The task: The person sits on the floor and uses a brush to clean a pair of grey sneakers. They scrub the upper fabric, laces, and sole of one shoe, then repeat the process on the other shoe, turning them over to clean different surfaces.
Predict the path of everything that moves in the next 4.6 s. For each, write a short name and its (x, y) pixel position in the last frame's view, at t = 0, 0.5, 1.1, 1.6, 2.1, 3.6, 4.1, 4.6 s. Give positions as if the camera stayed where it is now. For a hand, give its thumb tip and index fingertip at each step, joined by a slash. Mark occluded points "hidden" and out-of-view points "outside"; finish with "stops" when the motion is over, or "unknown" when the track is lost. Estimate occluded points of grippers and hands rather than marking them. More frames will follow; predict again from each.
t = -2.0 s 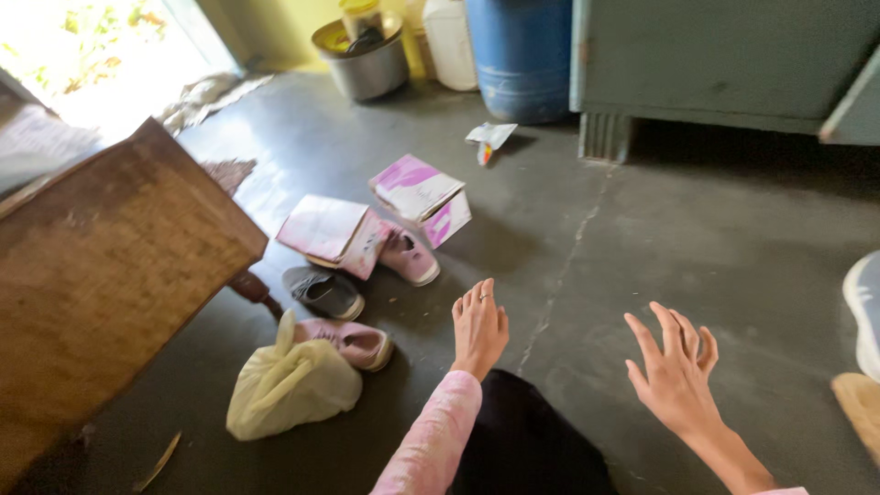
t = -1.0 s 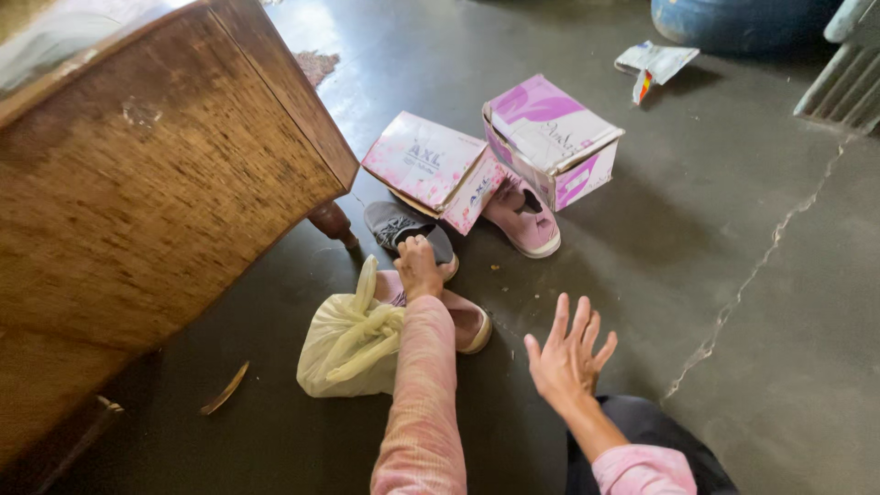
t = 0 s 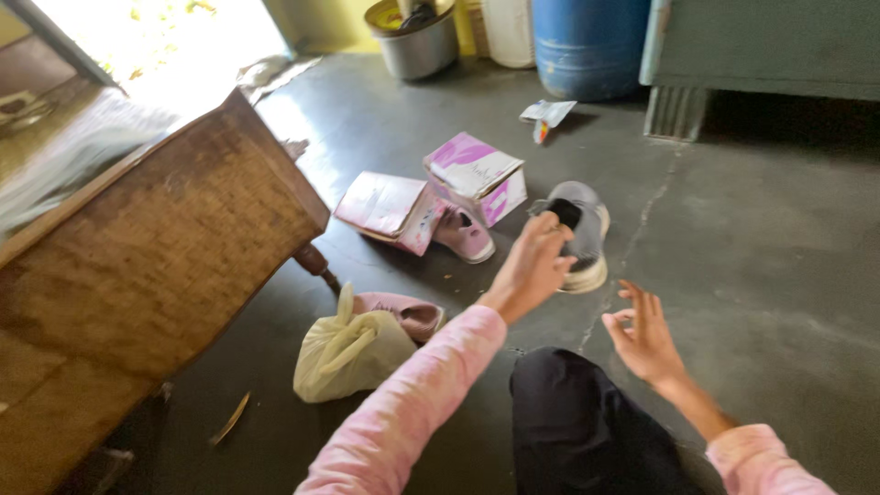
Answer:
grey lace-up sneaker: (577, 234) (789, 319) (812, 326) (789, 324) (784, 323) (768, 363) (761, 357) (760, 347)
wooden shoe brush: outside outside outside (799, 390) (796, 378) (836, 356) (847, 337) (811, 361)
left hand: (568, 261)/(567, 240) (779, 365)/(789, 355) outside/(855, 349) (832, 316)/(862, 329) (815, 323)/(809, 310) (799, 369)/(791, 376) (743, 323)/(785, 349) (730, 308)/(794, 338)
right hand: (605, 315)/(622, 279) outside outside (863, 391)/outside (849, 381)/outside outside outside outside/(854, 322)

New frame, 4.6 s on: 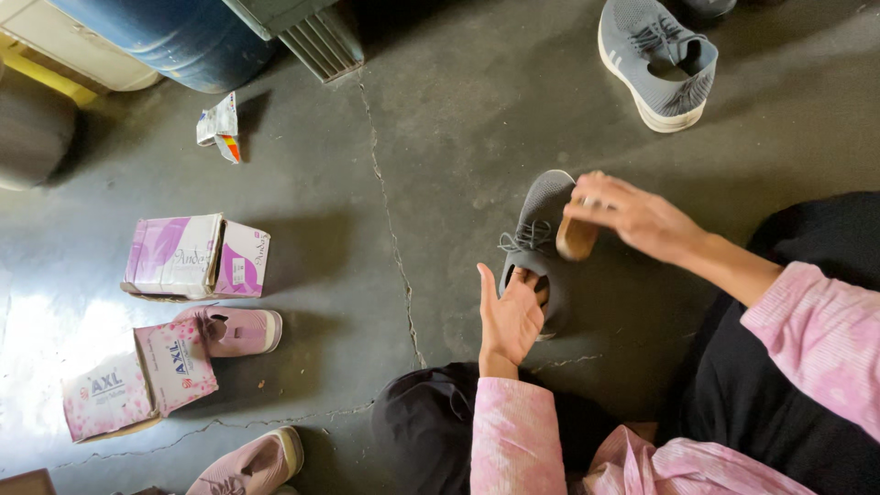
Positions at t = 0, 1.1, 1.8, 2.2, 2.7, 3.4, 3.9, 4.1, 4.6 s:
grey lace-up sneaker: (540, 245) (543, 242) (545, 242) (542, 241) (546, 239) (539, 242) (540, 233) (550, 221) (544, 224)
wooden shoe brush: (579, 227) (566, 274) (573, 255) (578, 242) (574, 287) (599, 178) (564, 204) (552, 263) (560, 220)
left hand: (478, 264)/(541, 248) (480, 269)/(539, 252) (481, 265)/(543, 246) (484, 258)/(545, 241) (484, 275)/(539, 257) (488, 267)/(536, 244) (496, 265)/(543, 244) (490, 271)/(540, 246) (501, 267)/(548, 251)
right hand: (614, 225)/(564, 214) (583, 273)/(546, 258) (595, 254)/(554, 244) (601, 244)/(561, 239) (592, 273)/(552, 275) (602, 195)/(608, 151) (562, 243)/(556, 198) (559, 273)/(537, 235) (575, 249)/(554, 212)

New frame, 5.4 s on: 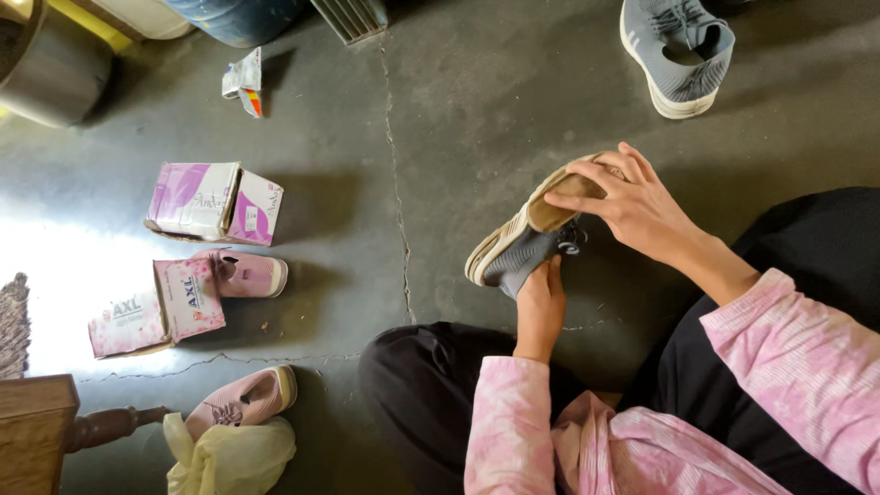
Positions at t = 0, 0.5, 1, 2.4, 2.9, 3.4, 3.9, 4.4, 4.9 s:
grey lace-up sneaker: (529, 245) (524, 247) (538, 255) (546, 240) (551, 248) (551, 240) (554, 236) (548, 226) (537, 233)
wooden shoe brush: (568, 197) (563, 200) (529, 248) (583, 164) (558, 222) (556, 245) (577, 169) (649, 143) (632, 160)
left hand: (558, 264)/(558, 258) (479, 275)/(444, 259) (496, 280)/(480, 257) (512, 272)/(491, 255) (512, 281)/(493, 262) (512, 281)/(495, 261) (513, 281)/(494, 263) (512, 283)/(489, 275) (543, 295)/(536, 308)
right hand: (602, 209)/(547, 202) (602, 211)/(547, 199) (580, 237)/(517, 234) (588, 193)/(570, 152) (573, 228)/(542, 215) (579, 237)/(547, 229) (586, 200)/(561, 167) (661, 142)/(655, 115) (659, 146)/(624, 151)

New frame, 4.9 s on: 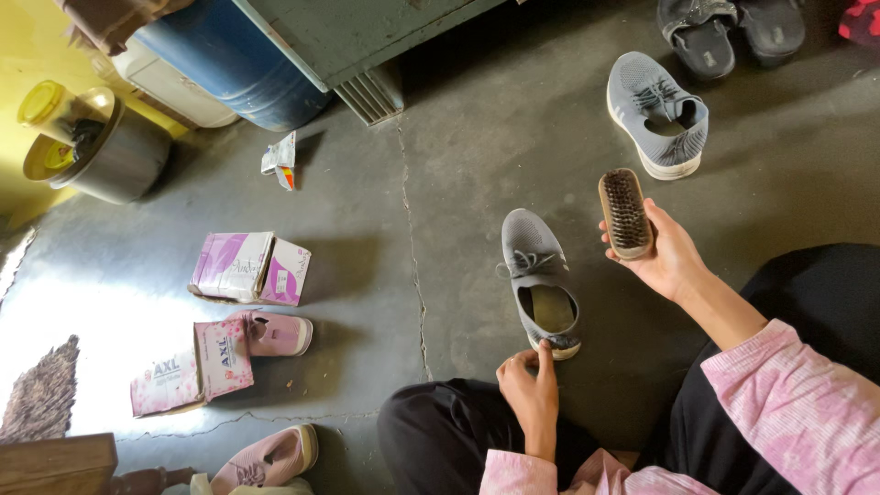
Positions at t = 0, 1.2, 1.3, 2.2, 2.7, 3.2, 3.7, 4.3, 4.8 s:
grey lace-up sneaker: (540, 282) (534, 271) (532, 269) (536, 277) (575, 277) (626, 291) (596, 270) (605, 262) (613, 258)
wooden shoe brush: (624, 213) (566, 297) (560, 288) (562, 294) (620, 219) (592, 260) (531, 280) (585, 278) (592, 259)
left hand: (546, 343)/(541, 356) (487, 312)/(533, 275) (487, 308)/(535, 276) (493, 311)/(541, 279) (537, 281)/(577, 259) (544, 244)/(568, 236) (501, 254)/(508, 248) (606, 267)/(573, 258) (626, 260)/(598, 242)
right hand: (649, 200)/(617, 205) (560, 323)/(553, 273) (555, 311)/(551, 267) (558, 316)/(554, 272) (643, 214)/(620, 219) (614, 248)/(593, 263) (602, 317)/(632, 309) (608, 258)/(596, 258) (614, 263)/(586, 260)

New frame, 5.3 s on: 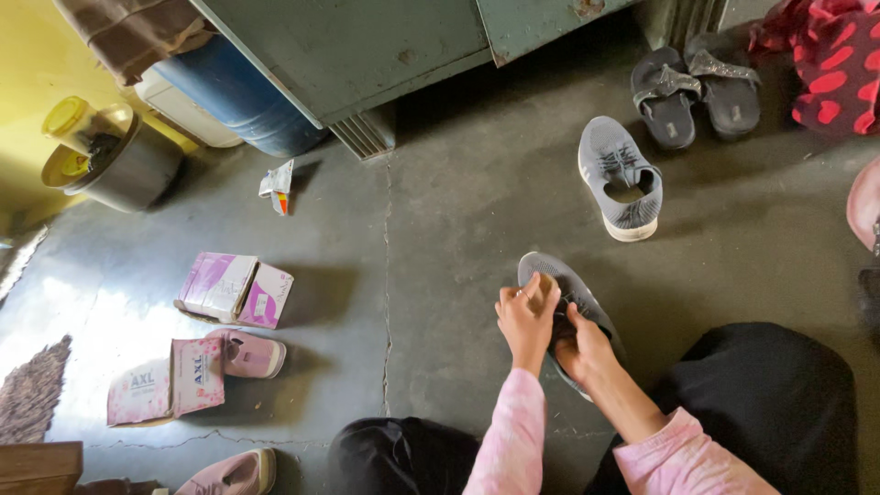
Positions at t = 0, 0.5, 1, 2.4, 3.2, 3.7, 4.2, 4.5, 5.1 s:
grey lace-up sneaker: (575, 311) (570, 312) (570, 287) (383, 76) (473, 239) (495, 242) (470, 238) (475, 237) (485, 236)
wooden shoe brush: (538, 297) (532, 271) (542, 356) (269, 156) (439, 213) (459, 213) (437, 215) (454, 181) (522, 192)
left hand: (558, 292)/(539, 276) (550, 266)/(530, 252) (557, 341)/(537, 326) (286, 138)/(263, 128) (446, 201)/(429, 198) (476, 203)/(467, 193) (434, 191)/(430, 192) (427, 167)/(442, 156) (501, 266)/(469, 255)
right hand: (574, 304)/(557, 300) (574, 303)/(560, 300) (598, 273)/(588, 269) (357, 21)/(373, 45) (481, 220)/(470, 225) (508, 240)/(497, 237) (487, 220)/(490, 241) (476, 149)/(476, 168) (515, 173)/(516, 188)

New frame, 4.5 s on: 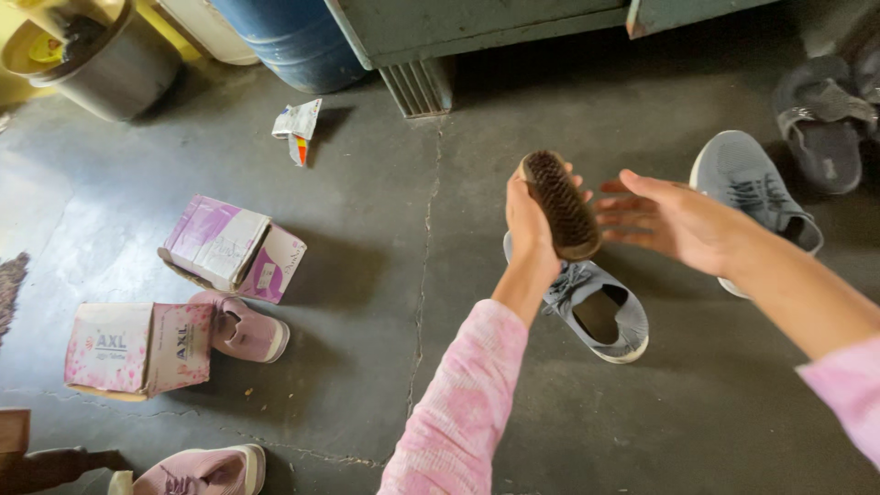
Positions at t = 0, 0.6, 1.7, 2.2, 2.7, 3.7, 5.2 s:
grey lace-up sneaker: (584, 300) (583, 286) (569, 282) (562, 278) (562, 277) (561, 280) (589, 272)
wooden shoe brush: (560, 205) (638, 229) (563, 260) (579, 234) (601, 195) (537, 247) (577, 211)
left hand: (526, 177)/(547, 163) (583, 319)/(535, 286) (527, 305)/(486, 263) (538, 302)/(495, 266) (531, 291)/(530, 268) (551, 297)/(545, 283) (567, 296)/(563, 276)
right hand: (625, 177)/(600, 194) (640, 204)/(625, 218) (594, 256)/(542, 264) (595, 251)/(546, 253) (619, 208)/(575, 197) (542, 261)/(522, 275) (586, 229)/(556, 235)

